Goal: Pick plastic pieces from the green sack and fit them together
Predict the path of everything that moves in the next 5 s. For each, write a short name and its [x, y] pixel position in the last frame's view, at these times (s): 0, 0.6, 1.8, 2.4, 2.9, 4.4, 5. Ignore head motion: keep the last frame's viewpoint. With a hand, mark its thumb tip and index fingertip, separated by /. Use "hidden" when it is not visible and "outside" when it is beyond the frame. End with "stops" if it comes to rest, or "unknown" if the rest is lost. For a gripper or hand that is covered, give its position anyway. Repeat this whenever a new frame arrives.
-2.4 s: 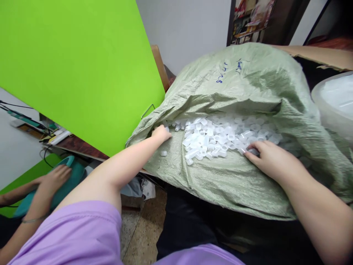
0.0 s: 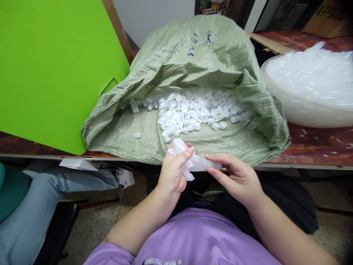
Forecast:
bunch of translucent plastic tubes: [184, 158] [180, 152] [185, 169] [186, 185] [190, 190] [194, 186] [196, 186]
small translucent plastic cap: [213, 163] [210, 166] [214, 167] [212, 191] [212, 189] hidden hidden
small translucent plastic cap: [223, 126] [223, 126] [223, 126] [223, 126] [223, 126] [223, 126] [230, 132]
left hand: [193, 148]/[184, 143] [191, 144]/[181, 138] [197, 176]/[195, 162] [195, 191]/[198, 181] [198, 182]/[199, 182] [197, 173]/[198, 174] [198, 177]/[200, 176]
right hand: [210, 172]/[207, 160] [207, 172]/[203, 165] [216, 175]/[206, 157] [226, 205]/[211, 198] [212, 192]/[209, 186] [229, 144]/[226, 139] [228, 141]/[225, 130]

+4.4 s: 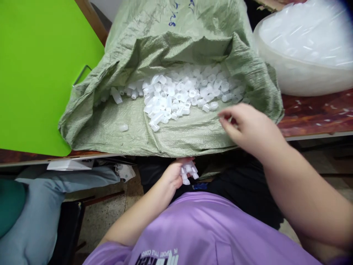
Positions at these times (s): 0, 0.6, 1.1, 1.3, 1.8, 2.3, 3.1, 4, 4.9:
small translucent plastic cap: [213, 106] [219, 113] [206, 171] [204, 171] [204, 174] [204, 170] [201, 165] hidden hidden
small translucent plastic cap: [206, 108] [206, 108] [206, 108] [206, 108] [206, 108] [206, 108] [206, 108] [208, 147] [200, 177]
left hand: [191, 160]/[192, 160] [192, 163]/[194, 161] [194, 164]/[194, 163] [195, 164]/[194, 164] [192, 166]/[192, 168] [192, 164]/[191, 163] [191, 160]/[189, 159] [190, 161]/[190, 161] [194, 170]/[194, 172]
right hand: [219, 125]/[216, 120] [218, 123]/[214, 110] [217, 180]/[205, 175] [213, 177]/[204, 175] [212, 181]/[202, 178] [206, 170]/[203, 173] [202, 168]/[201, 167] [206, 149]/[200, 140] [210, 187]/[199, 182]

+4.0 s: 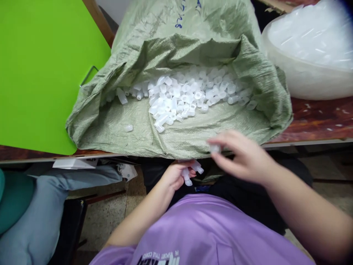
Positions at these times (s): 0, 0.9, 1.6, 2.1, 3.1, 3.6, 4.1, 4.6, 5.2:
bunch of translucent plastic tubes: [190, 172] [189, 180] [193, 174] [191, 172] [199, 179] [194, 169] [203, 170] [202, 175] [201, 180]
small translucent plastic cap: [215, 149] [204, 179] [208, 168] [202, 170] [210, 194] [305, 103] stops
small translucent plastic cap: hidden hidden hidden hidden hidden hidden hidden [239, 112] [216, 180]
left hand: [194, 163]/[194, 163] [198, 172]/[198, 174] [201, 165]/[198, 164] [199, 164]/[197, 165] [200, 160]/[197, 170] [190, 159]/[197, 164] [202, 168]/[203, 164] [203, 176]/[206, 172] [200, 170]/[204, 193]
right hand: [213, 151]/[206, 141] [214, 189]/[203, 184] [210, 168]/[208, 170] [202, 169]/[201, 174] [206, 196]/[211, 199] outside/[319, 117] [244, 107]/[253, 104] [235, 121]/[236, 109] [226, 188]/[218, 187]

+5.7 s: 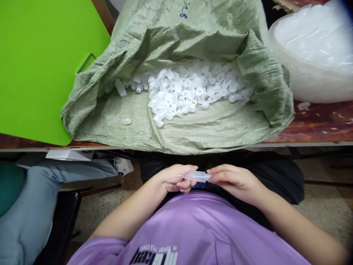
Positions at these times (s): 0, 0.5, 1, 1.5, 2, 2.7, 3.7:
bunch of translucent plastic tubes: [195, 176] [197, 175] [198, 179] [201, 184] [197, 162] hidden hidden
small translucent plastic cap: hidden hidden hidden hidden hidden [233, 97] [214, 120]
left hand: [196, 166]/[193, 185] [198, 163]/[194, 183] [200, 167]/[196, 187] [208, 184]/[198, 194] [203, 166]/[201, 172] [172, 164]/[178, 155] [149, 106]/[147, 97]
right hand: [216, 183]/[207, 181] [211, 176]/[206, 177] [207, 181]/[205, 180] [207, 182]/[213, 190] [210, 159]/[205, 167] [229, 106]/[230, 96] [213, 124]/[216, 120]

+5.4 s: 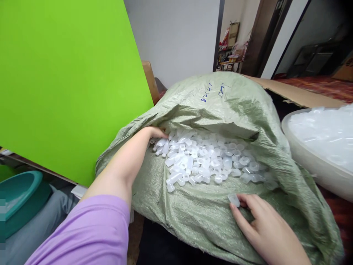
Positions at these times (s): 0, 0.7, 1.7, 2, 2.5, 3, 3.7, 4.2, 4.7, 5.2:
small translucent plastic cap: [234, 199] [236, 201] [236, 202] [240, 203] [241, 204] [242, 203] [219, 215] outside outside outside
bunch of translucent plastic tubes: hidden [153, 166] [157, 166] [151, 170] [144, 177] [141, 181] [158, 201] [185, 245] outside outside
left hand: [169, 141]/[168, 135] [161, 152]/[154, 143] [162, 178]/[155, 160] [155, 184]/[147, 162] [146, 186]/[140, 168] [139, 191]/[137, 170] [150, 199]/[159, 183] [172, 237]/[189, 219] outside outside
right hand: [233, 207]/[236, 202] [233, 209]/[239, 204] [234, 210]/[239, 203] [239, 213]/[241, 202] [240, 214]/[243, 203] [237, 212]/[242, 203] [221, 228]/[221, 212] outside/[196, 263] outside outside

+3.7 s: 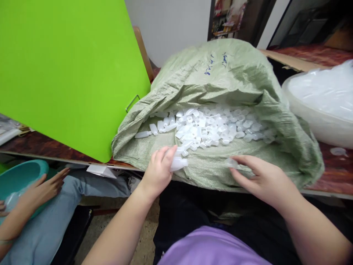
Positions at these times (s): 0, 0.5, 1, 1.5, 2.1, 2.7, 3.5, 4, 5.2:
small translucent plastic cap: [231, 163] [229, 193] [241, 228] [235, 215] [229, 214] [224, 219] hidden hidden hidden
bunch of translucent plastic tubes: [178, 161] [210, 183] [223, 234] [222, 220] [218, 217] [217, 224] [221, 233] [223, 232] [214, 204]
small translucent plastic cap: hidden hidden hidden hidden hidden hidden hidden [216, 136] [227, 207]
left hand: [168, 163]/[176, 148] [196, 183]/[209, 167] [211, 249]/[228, 234] [215, 239]/[225, 222] [212, 233]/[221, 219] [211, 235]/[222, 221] [213, 246]/[215, 234] [215, 242]/[232, 232] [220, 194]/[219, 198]
right hand: [233, 171]/[232, 161] [233, 202]/[222, 190] [239, 228]/[241, 234] [237, 220]/[233, 215] [232, 211]/[228, 212] [224, 213]/[228, 224] [253, 212]/[245, 211] [217, 145]/[215, 141] [230, 214]/[223, 207]

